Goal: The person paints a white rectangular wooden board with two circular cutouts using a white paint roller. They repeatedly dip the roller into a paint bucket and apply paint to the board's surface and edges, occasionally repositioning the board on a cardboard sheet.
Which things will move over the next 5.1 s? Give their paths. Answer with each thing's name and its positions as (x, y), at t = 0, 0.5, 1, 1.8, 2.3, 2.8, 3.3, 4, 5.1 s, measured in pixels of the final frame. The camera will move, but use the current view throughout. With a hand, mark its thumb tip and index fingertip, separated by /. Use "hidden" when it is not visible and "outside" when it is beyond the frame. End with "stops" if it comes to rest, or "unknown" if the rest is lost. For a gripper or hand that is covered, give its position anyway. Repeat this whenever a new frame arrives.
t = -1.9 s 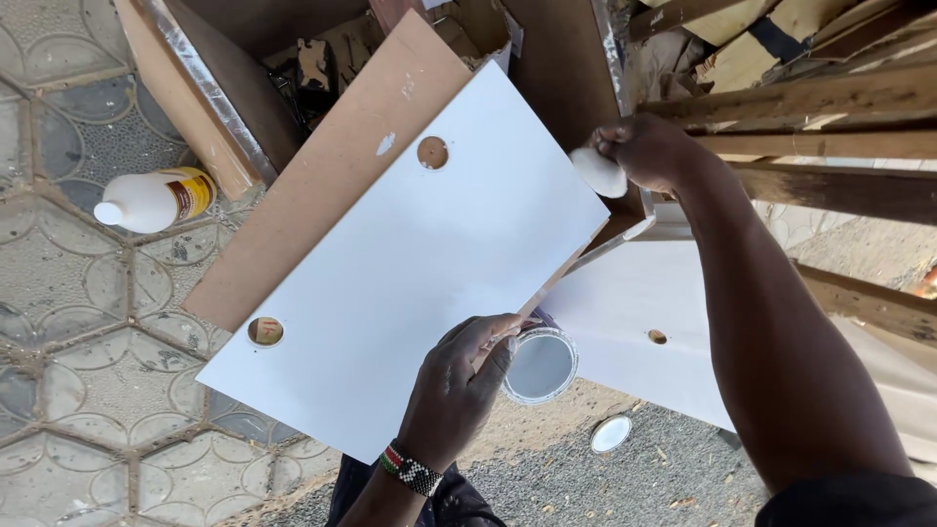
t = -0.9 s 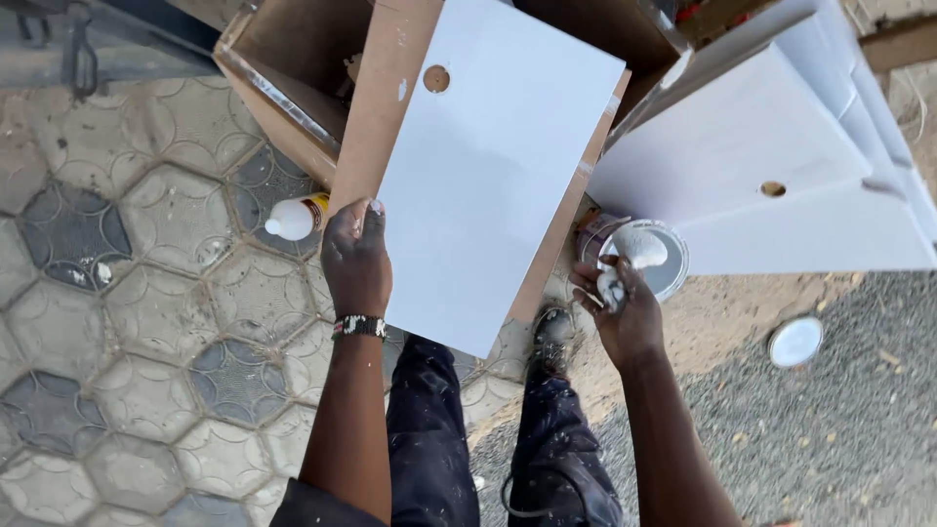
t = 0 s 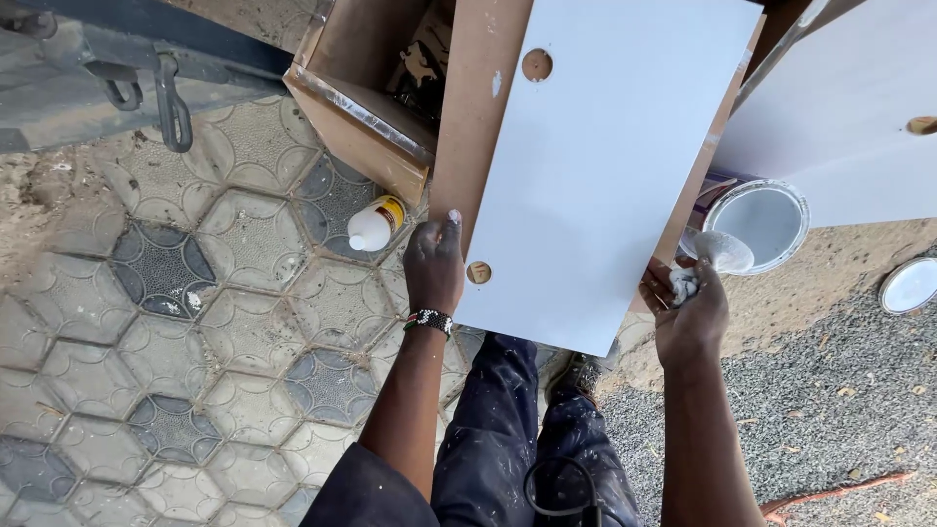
white board with two round holes: (600, 168) (608, 165) (605, 163) (608, 179) (637, 249) (716, 398) (695, 448) (689, 491) (735, 526)
white cloth paint pad: (713, 258) (715, 251) (738, 230) (749, 216) (758, 303) (777, 490) (716, 512) outside outside
left hand: (454, 214)/(456, 223) (475, 181)/(478, 196) (479, 134)/(491, 157) (491, 149)/(506, 172) (551, 198)/(557, 224) (706, 337)/(675, 346) (702, 404)/(677, 403) (738, 464)/(703, 454) outside/(761, 497)
right hand: (704, 262)/(681, 258) (709, 252)/(684, 253) (724, 235)/(698, 233) (746, 228)/(725, 238) (756, 309)/(734, 302) (770, 492)/(756, 473) (707, 514)/(701, 497) outside outside

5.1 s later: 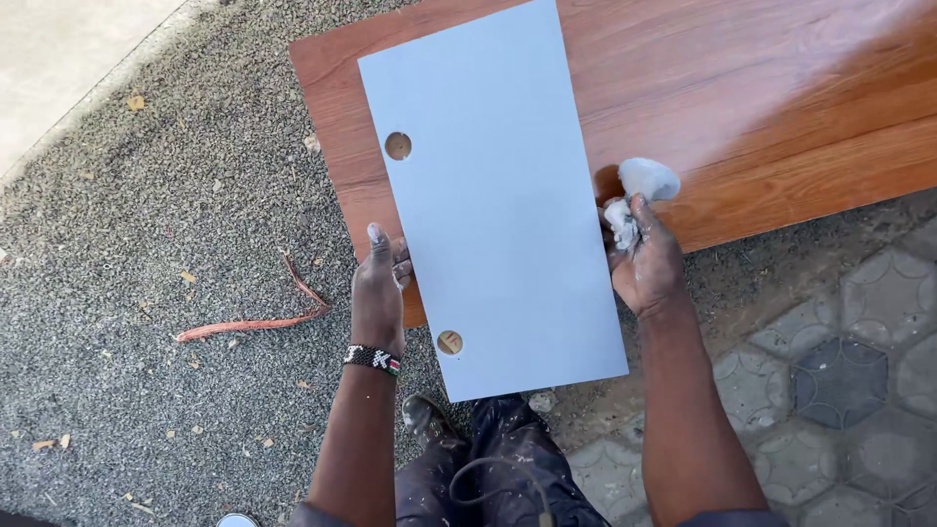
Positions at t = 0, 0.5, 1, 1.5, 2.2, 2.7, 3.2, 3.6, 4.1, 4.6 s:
white board with two round holes: (493, 205) (493, 194) outside outside hidden hidden hidden hidden hidden hidden
white board with two round holes: (55, 475) (55, 475) (55, 475) (55, 475) (55, 475) (55, 475) (55, 475) (55, 475) (55, 475) (74, 480)
white cloth paint pad: (644, 184) (645, 184) (794, 335) outside outside outside outside outside outside outside
left hand: (377, 215)/(415, 230) (405, 208)/(413, 221) (853, 92)/(782, 125) outside outside outside outside outside outside (88, 515)/(111, 483)
right hand: (637, 200)/(613, 196) (632, 195)/(655, 197) (782, 336)/(780, 336) outside outside outside outside outside outside outside

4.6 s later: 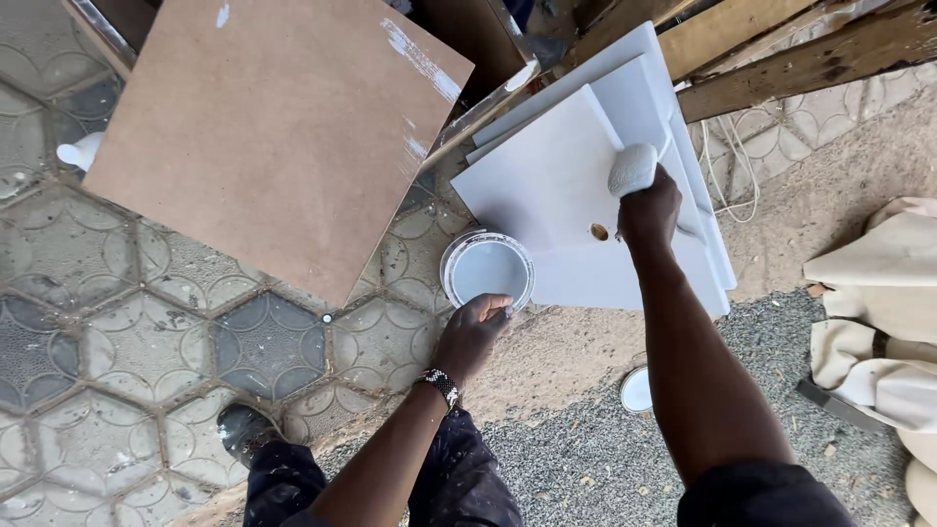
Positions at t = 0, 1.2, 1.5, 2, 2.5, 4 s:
white board with two round holes: (539, 179) (757, 264) (502, 188) (311, 158) (275, 150) (275, 150)
white cloth paint pad: (632, 171) outside (682, 335) (473, 268) (467, 298) (489, 275)
left hand: (511, 308)/(511, 298) (603, 298)/(609, 292) (430, 267)/(429, 262) (251, 223)/(261, 243) (402, 313)/(409, 327) (446, 286)/(451, 264)
right hand: (635, 198)/(631, 181) (849, 377)/(906, 390) (631, 316)/(674, 317) (434, 265)/(464, 269) (451, 308)/(478, 300) (500, 265)/(495, 264)

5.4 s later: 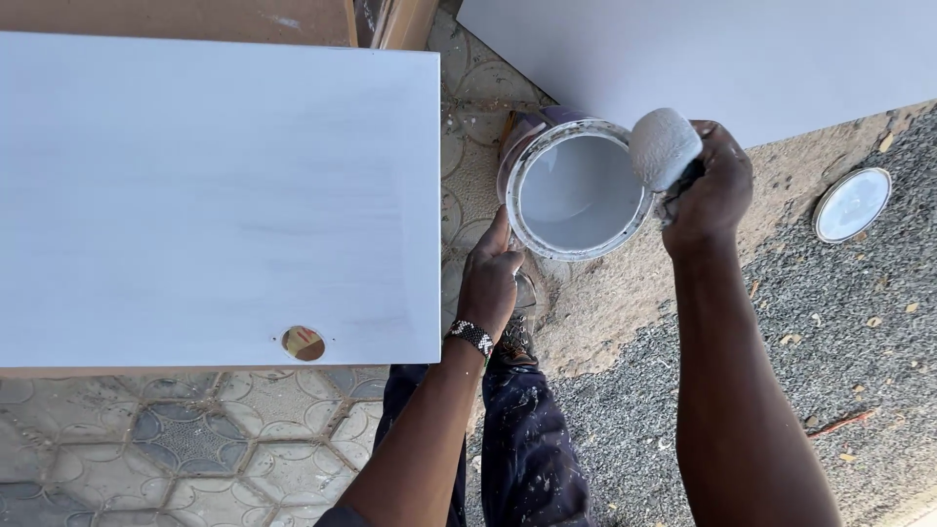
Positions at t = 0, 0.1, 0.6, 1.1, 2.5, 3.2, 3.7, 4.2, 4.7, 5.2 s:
white board with two round holes: (176, 205) (176, 205) (176, 205) (176, 205) (148, 197) (155, 204) (163, 192) (162, 192) (163, 199) (146, 225)
white cloth paint pad: (665, 149) (675, 159) (545, 241) (585, 233) (460, 348) (426, 268) (510, 267) (459, 324) (446, 145) (440, 50)
left hand: (520, 253)/(502, 202) (521, 248)/(506, 200) (507, 246)/(495, 215) (519, 288)/(511, 260) (307, 172)/(286, 281) (292, 158)/(293, 280) (333, 193)/(296, 273) (328, 178)/(289, 274) (322, 179)/(286, 285) (326, 180)/(274, 299)
right hand: (694, 152)/(677, 140) (703, 162)/(684, 148) (560, 210)/(547, 213) (600, 241)/(572, 227) (474, 360)/(474, 330) (412, 277)/(416, 248) (519, 292)/(533, 254) (482, 329)/(467, 303) (472, 154)/(488, 127) outside/(405, 8)

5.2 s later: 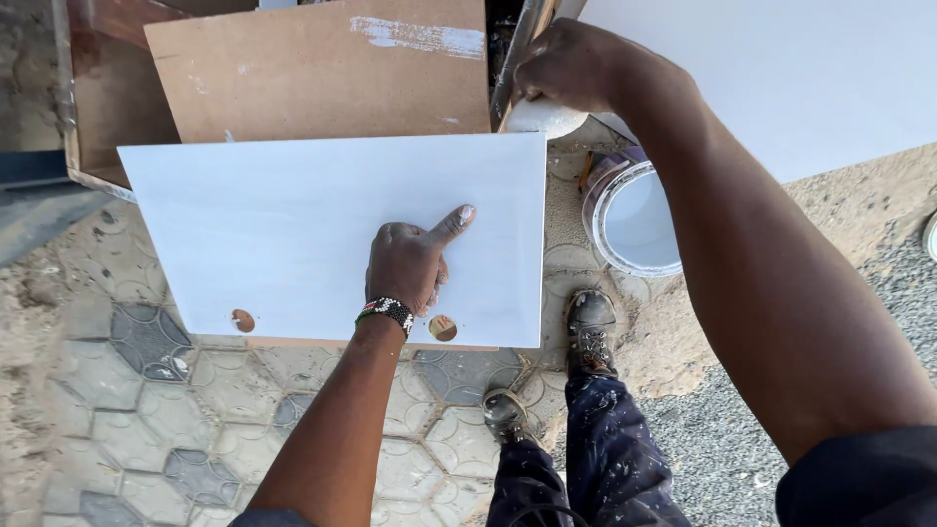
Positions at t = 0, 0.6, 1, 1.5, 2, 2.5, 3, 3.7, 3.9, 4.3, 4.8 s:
white board with two round holes: (344, 242) (342, 254) (347, 253) (341, 257) (356, 242) (383, 234) (387, 232) (352, 239) (350, 242) (361, 241) (372, 237)
white cloth paint pad: (546, 117) (529, 136) (533, 381) (550, 284) (569, 176) (571, 325) (549, 300) (552, 69) (535, 244) (581, 347) (589, 224)
right hand: (529, 83)/(522, 92) (542, 156)/(541, 132) (550, 404)/(535, 392) (560, 115)/(554, 115) (588, 168)/(598, 163) (584, 338)/(586, 314) (563, 298)/(556, 287) (573, 68)/(593, 79) (529, 253)/(537, 227) (593, 352)/(584, 335) (611, 221)/(603, 204)

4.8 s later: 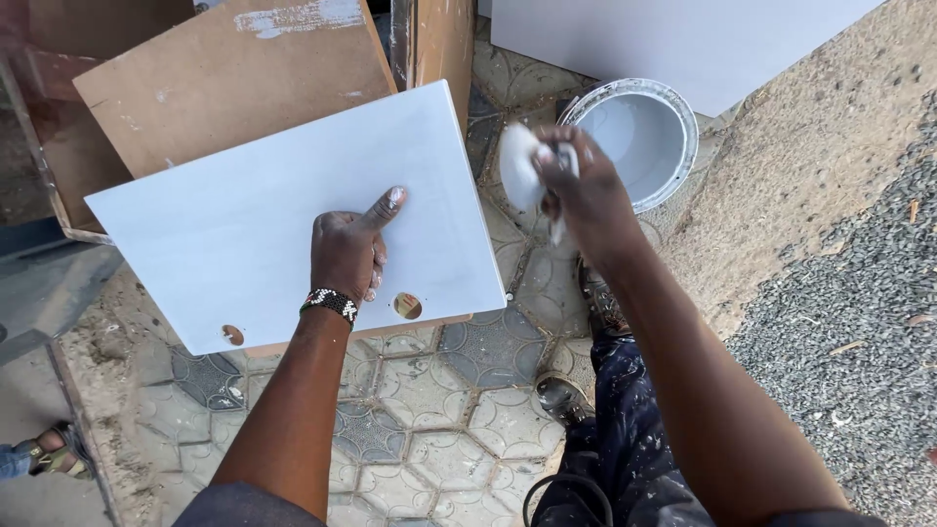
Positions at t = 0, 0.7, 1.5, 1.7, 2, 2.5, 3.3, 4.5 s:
white board with two round holes: (300, 224) (310, 221) (309, 219) (311, 219) (309, 216) (299, 216) (301, 216) (279, 249)
white cloth paint pad: (521, 165) (550, 318) (531, 290) (515, 289) (505, 221) (470, 25) (481, 98) (434, 48)
right hand: (539, 156)/(535, 142) (578, 300)/(561, 295) (535, 268)/(527, 281) (495, 276)/(498, 284) (487, 209)/(486, 220) (478, 32)/(476, 43) (492, 76)/(496, 80) (454, 96)/(452, 80)

